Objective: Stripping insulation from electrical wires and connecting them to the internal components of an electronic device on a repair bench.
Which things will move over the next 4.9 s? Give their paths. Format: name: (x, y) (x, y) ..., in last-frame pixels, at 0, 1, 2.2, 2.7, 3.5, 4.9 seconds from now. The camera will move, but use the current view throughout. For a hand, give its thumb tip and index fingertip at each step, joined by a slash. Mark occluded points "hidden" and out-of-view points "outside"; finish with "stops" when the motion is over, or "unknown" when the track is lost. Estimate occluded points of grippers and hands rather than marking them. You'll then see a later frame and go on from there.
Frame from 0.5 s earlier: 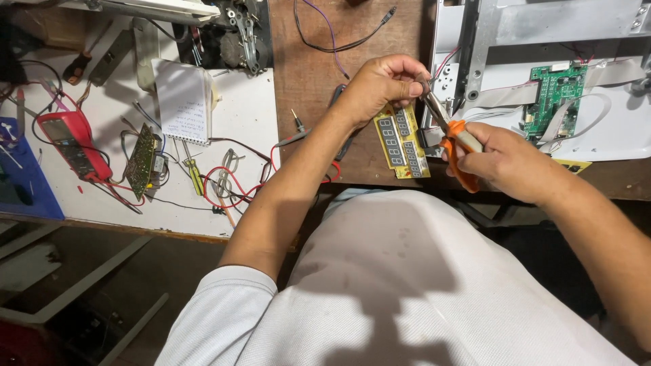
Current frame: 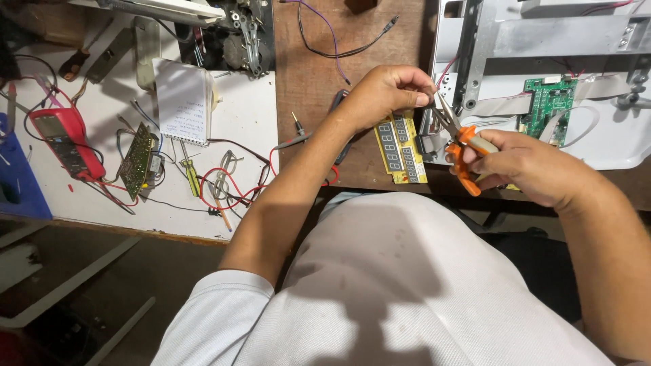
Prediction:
orange-handled needle-nose pliers: (462, 140) outside (634, 175) stops
small black power socket: (430, 94) (463, 73) (442, 82) (439, 77) (431, 81) hidden
black wire with connector: (339, 55) (339, 55) (321, 52) (322, 60) (332, 72) (228, 145)
left hand: (427, 101)/(435, 94) (449, 76)/(454, 65) (401, 41)/(391, 22) (408, 72)/(411, 61) (407, 104)/(407, 95) (225, 205)/(233, 192)
right hand: (477, 166)/(465, 162) (634, 192)/(641, 186) (449, 82)/(446, 72) (441, 83)/(437, 70) (435, 87)/(433, 70) (319, 136)/(319, 120)

